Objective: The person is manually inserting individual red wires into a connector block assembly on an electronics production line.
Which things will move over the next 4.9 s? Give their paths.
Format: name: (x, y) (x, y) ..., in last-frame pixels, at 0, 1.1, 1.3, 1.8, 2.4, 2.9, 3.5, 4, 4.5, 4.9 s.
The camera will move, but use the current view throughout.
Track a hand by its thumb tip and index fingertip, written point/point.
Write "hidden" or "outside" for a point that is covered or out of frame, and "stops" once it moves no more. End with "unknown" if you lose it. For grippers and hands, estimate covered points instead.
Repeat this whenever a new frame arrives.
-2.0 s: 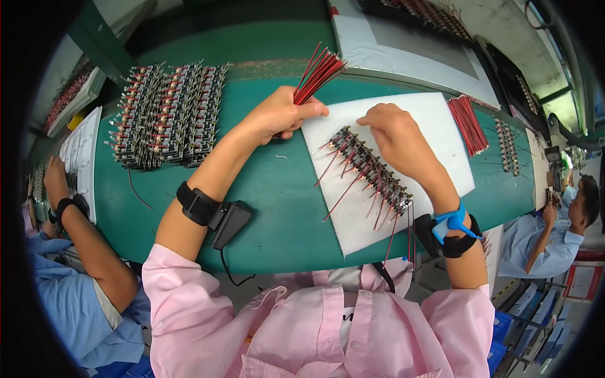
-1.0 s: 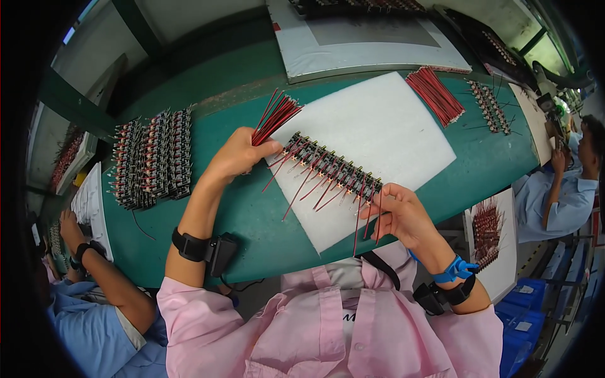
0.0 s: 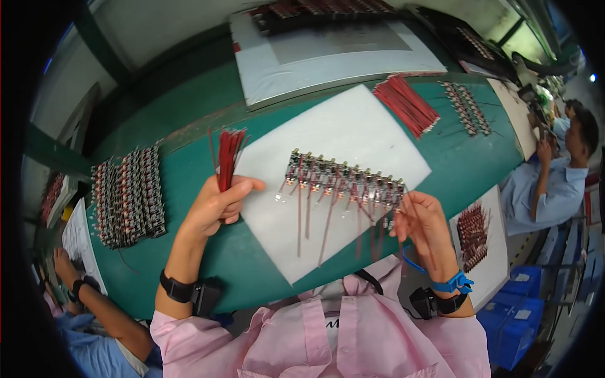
bundle of red wires: (227, 165) (202, 164) (201, 165) (200, 164) (103, 187) (127, 238) (135, 255) (136, 257) (132, 259) (127, 260)
circuit board strip with long red wires: (344, 179) (485, 104) stops
left hand: (252, 183)/(260, 190) (228, 169)/(233, 179) (227, 170)/(232, 179) (225, 170)/(231, 179) (113, 201)/(108, 209) (133, 242)/(134, 244) (142, 251)/(143, 249) (142, 250)/(147, 249) (140, 247)/(148, 243) (136, 247)/(147, 242)
right hand: (408, 202)/(406, 209) (496, 130)/(494, 128) (492, 129)/(490, 128) (500, 133)/(496, 132) (501, 327)/(454, 361) outside (148, 125)/(149, 125) (139, 153)/(143, 152) (139, 155)/(143, 154) (130, 152)/(135, 150)

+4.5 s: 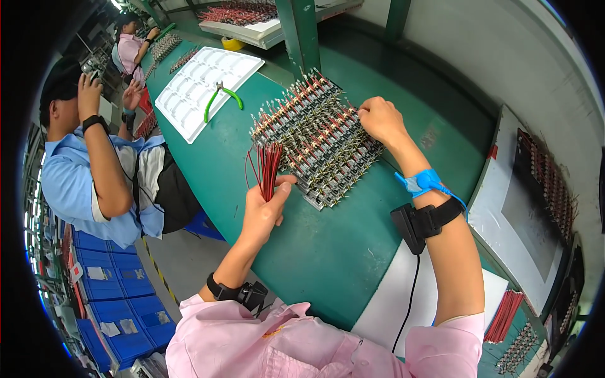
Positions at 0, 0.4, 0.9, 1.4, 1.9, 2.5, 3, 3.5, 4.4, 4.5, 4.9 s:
bundle of red wires: (268, 176) (269, 179) (317, 253) (360, 331) (385, 341) (425, 243) (432, 263) (400, 278) (422, 234) (419, 236) (395, 249)
circuit board strip with LEDs: (320, 145) (327, 140) (411, 226) (412, 294) (418, 296) (407, 293) (413, 307) (408, 309) (408, 309) (408, 309) (403, 310)
single red wire: hidden hidden hidden hidden hidden hidden hidden hidden (431, 338) (433, 335) (436, 325)
left hand: (290, 182)/(296, 183) (294, 189)/(302, 191) (334, 281)/(346, 277) (363, 351)/(371, 340) (380, 363)/(388, 349) (418, 257)/(418, 242) (415, 267)/(420, 258) (416, 286)/(408, 305) (415, 251)/(405, 245) (410, 249)/(400, 240) (389, 259)/(383, 251)
right hand: (364, 112)/(365, 112) (366, 105)/(368, 107) (461, 179)/(462, 171) (450, 264)/(447, 256) (452, 275)/(450, 260) (397, 374)/(397, 360) (412, 362)/(407, 347) (409, 361)/(403, 356) (414, 365)/(404, 366) (410, 362)/(400, 363) (418, 350)/(406, 351)

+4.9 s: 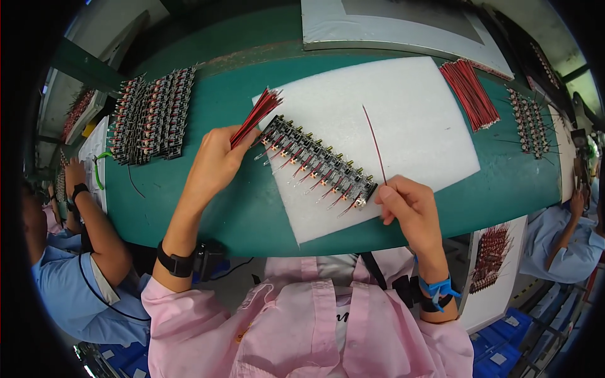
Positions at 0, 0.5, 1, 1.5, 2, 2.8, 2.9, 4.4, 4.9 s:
bundle of red wires: (251, 121) (359, 189) (351, 193) (362, 214) (243, 233) (334, 250) (334, 250) (341, 251) (341, 252)
single red wire: (375, 145) (423, 150) (419, 161) (434, 204) (422, 155) (407, 158) (409, 157) (398, 163) (392, 169)
left hand: (251, 132)/(250, 134) (350, 207)/(354, 195) (351, 210)/(353, 204) (346, 225)/(346, 210) (297, 212)/(282, 229) (332, 228)/(311, 214) (332, 228)/(311, 214) (335, 228)/(313, 215) (335, 227)/(321, 212)
right hand: (387, 187)/(380, 200) (387, 188)/(375, 194) (371, 198)/(365, 199) (368, 215)/(368, 211) (387, 180)/(390, 179) (381, 179)/(385, 176) stops

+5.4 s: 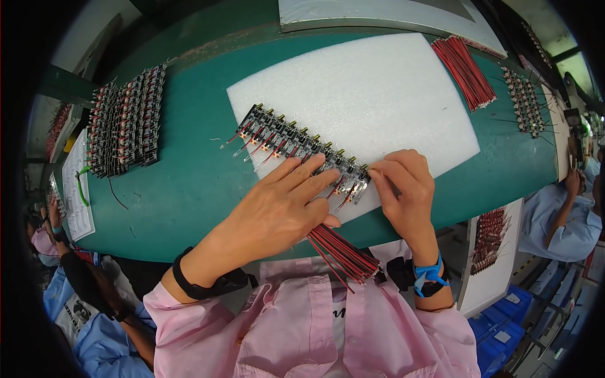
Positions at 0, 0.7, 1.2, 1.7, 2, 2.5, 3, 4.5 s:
bundle of red wires: (298, 192) (213, 61) (324, 76) (352, 81) (373, 94) (379, 111) (373, 112) (299, 75)
single red wire: (379, 173) (361, 235) stops
single red wire: hidden hidden (352, 111) (415, 90) (409, 95) (434, 76) (434, 93) (406, 114)
right hand: (377, 173)/(378, 168) (386, 177)/(381, 167) (370, 120)/(368, 129) (391, 110)/(390, 117) (389, 117)/(387, 120) (385, 127)/(383, 128) (380, 139)/(381, 143) (371, 163)/(377, 163)

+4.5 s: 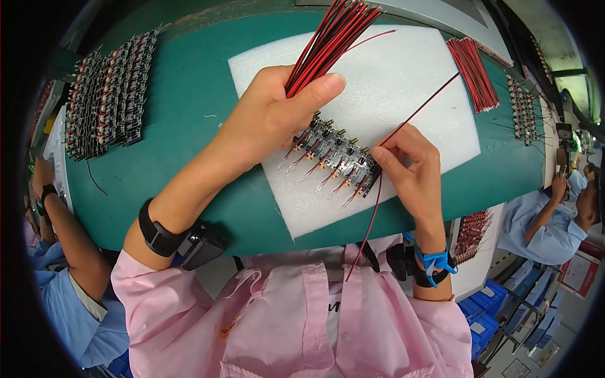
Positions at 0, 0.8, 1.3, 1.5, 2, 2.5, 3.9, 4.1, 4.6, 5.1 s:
bundle of red wires: (323, 52) (323, 55) (323, 57) (322, 58) (324, 59) (325, 59) (326, 59) (317, 54) (257, 87) (207, 102)
single red wire: (419, 109) (413, 111) (405, 106) (400, 108) (406, 103) (395, 129) (409, 113) (402, 116) (387, 158) (393, 165)

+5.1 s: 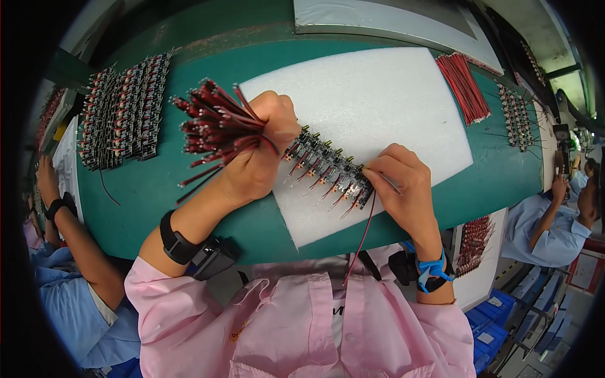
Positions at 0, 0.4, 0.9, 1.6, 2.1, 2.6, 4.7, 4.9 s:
bundle of red wires: (225, 125) (275, 46) (335, 83) (351, 76) (362, 98) (383, 114) (339, 70) (338, 70)
single red wire: (386, 179) (340, 232) stops
single red wire: hidden hidden (363, 108) (399, 107) (419, 101) (421, 108) (408, 123) (406, 122)
left hand: (285, 118)/(274, 144) (308, 62)/(303, 100) (357, 74)/(381, 96) (371, 108)/(360, 119) (367, 128)/(354, 141) (368, 141)/(354, 147) (354, 98)/(322, 129) (353, 97)/(321, 129)
right hand: (372, 173)/(373, 169) (382, 180)/(378, 172) (376, 128)/(375, 136) (363, 139)/(369, 147) (384, 129)/(386, 139) (379, 141)/(377, 145) (367, 164)/(375, 164) (368, 164)/(377, 164)

